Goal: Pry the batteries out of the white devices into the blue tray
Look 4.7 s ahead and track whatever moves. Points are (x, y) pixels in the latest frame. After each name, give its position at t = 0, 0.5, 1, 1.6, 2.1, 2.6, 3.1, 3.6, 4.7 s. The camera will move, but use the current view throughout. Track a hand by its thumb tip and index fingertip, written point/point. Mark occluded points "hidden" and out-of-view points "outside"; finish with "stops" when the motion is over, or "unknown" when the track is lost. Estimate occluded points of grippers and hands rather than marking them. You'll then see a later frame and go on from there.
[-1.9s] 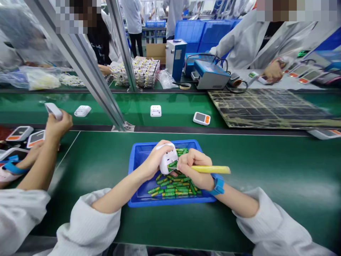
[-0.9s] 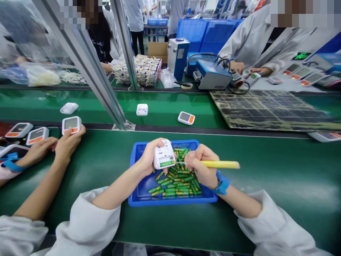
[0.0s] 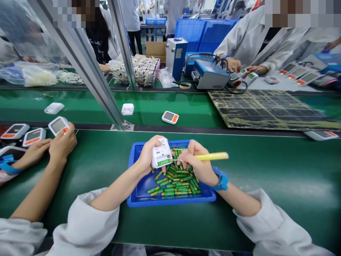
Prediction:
yellow-handled pry tool: (207, 157) (204, 155) (187, 133) (188, 105) (194, 117) (198, 144) (228, 154) (195, 161) (216, 168)
white device with orange buttons: (161, 153) (163, 150) (174, 126) (182, 108) (174, 110) stops
white device with orange buttons: (59, 127) (59, 127) (59, 127) (59, 127) (59, 127) (137, 161) (169, 171) (166, 161) (169, 165)
left hand: (162, 144)/(167, 140) (169, 143)/(165, 138) (167, 141)/(154, 127) (179, 161)/(179, 142) unknown
right hand: (181, 155)/(193, 157) (185, 139)/(184, 143) (171, 132)/(185, 126) (180, 107)/(185, 106) (185, 108)/(186, 117) (185, 130)/(184, 140) (196, 144)/(189, 148) (170, 164)/(179, 166) (188, 168)/(197, 172)

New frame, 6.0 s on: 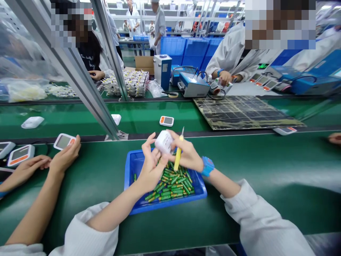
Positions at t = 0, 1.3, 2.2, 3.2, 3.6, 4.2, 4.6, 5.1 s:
yellow-handled pry tool: (178, 154) (195, 115) (196, 117) (195, 129) (196, 125) (215, 152) (210, 174) (207, 172)
white device with orange buttons: (164, 142) (159, 120) stops
white device with orange buttons: (64, 142) (64, 142) (148, 173) (161, 180) (155, 138) (173, 169) (169, 167) (166, 168)
left hand: (166, 154)/(158, 142) (197, 210)/(186, 195) (142, 178)/(160, 166) (155, 189)/(164, 171) (139, 120)/(174, 136) (169, 156)/(174, 151) (170, 163)/(168, 154) (172, 165)/(168, 154)
right hand: (165, 152)/(172, 149) (195, 109)/(188, 113) (196, 110)/(189, 115) (191, 120)/(186, 127) (191, 116)/(183, 121) (191, 150)/(199, 154) (177, 170)/(189, 177) (175, 171)/(187, 178)

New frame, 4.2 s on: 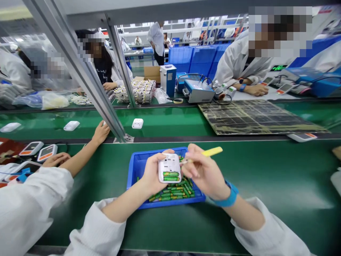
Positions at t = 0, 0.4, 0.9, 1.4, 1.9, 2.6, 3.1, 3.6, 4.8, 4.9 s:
yellow-handled pry tool: (207, 154) (203, 174) (200, 173) (176, 196) (208, 171) (190, 158) (199, 163) (186, 156) (192, 127) (192, 129)
white device with orange buttons: (169, 168) (164, 165) (161, 166) (156, 161) (164, 165) (165, 164) (161, 157) (167, 141) (169, 124) (169, 124)
white device with orange buttons: (105, 123) (105, 123) (105, 123) (105, 123) (105, 123) (105, 123) (105, 123) (105, 123) (105, 123) (135, 176)
left hand: (167, 157)/(172, 153) (167, 163)/(166, 155) (169, 165)/(166, 155) (167, 167)/(163, 157) (164, 166)/(165, 155) (165, 170)/(166, 157) (174, 166)/(170, 159) (177, 166)/(164, 145) (158, 184)/(165, 174) (150, 186)/(161, 173)
right hand: (185, 151)/(193, 155) (173, 169)/(183, 177) (171, 171)/(182, 178) (172, 171)/(175, 183) (183, 167)/(193, 174) (179, 163)/(186, 163) (179, 152)/(179, 157) (169, 153)/(183, 144) (191, 120)/(189, 122) (190, 122)/(187, 125)

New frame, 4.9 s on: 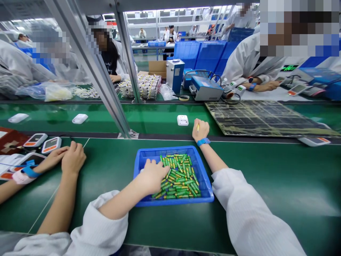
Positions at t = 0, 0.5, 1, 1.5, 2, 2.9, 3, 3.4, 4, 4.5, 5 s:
yellow-handled pry tool: (198, 127) (201, 132) (214, 140) (218, 169) (204, 175) (214, 167) (212, 168) (204, 151) (202, 144) (194, 123) (190, 113)
white device with orange buttons: (143, 174) (152, 175) (168, 147) (179, 150) (178, 149) (175, 149) (176, 149) (175, 147) (174, 148) (180, 124) (187, 112)
left hand: (157, 183)/(167, 171) (158, 177)/(163, 166) (171, 144)/(170, 141) (175, 144)/(174, 133) (183, 149)/(177, 137) (174, 143)/(172, 137) (174, 143)/(172, 137) (174, 142)/(170, 135) (179, 147)/(165, 135) (181, 164)/(170, 134) (171, 173)/(184, 150)
right hand: (197, 120)/(193, 122) (197, 125)/(196, 128) (197, 129)/(201, 137) (186, 156)/(199, 165) (183, 160)/(193, 170) (189, 156)/(200, 164) (188, 157)/(200, 165) (187, 150)/(197, 152) (191, 135)/(189, 137) (178, 124)/(190, 121) (181, 114)/(188, 113)

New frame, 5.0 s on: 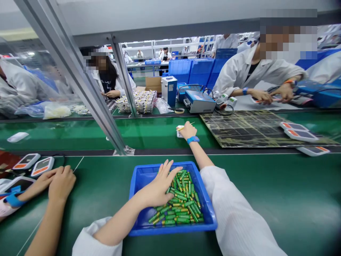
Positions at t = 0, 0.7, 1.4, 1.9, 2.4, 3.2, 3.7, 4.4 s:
yellow-handled pry tool: (186, 127) (194, 131) (175, 139) (170, 139) (176, 138) (190, 149) stops
white device with orange buttons: (180, 131) (171, 134) stops
left hand: (169, 195)/(181, 168) (168, 186)/(183, 169) unknown
right hand: (178, 128)/(185, 126) (189, 123)/(185, 129) (175, 138)/(176, 139) (170, 137)/(170, 138) (178, 130)/(177, 136) (189, 136)/(195, 146) stops

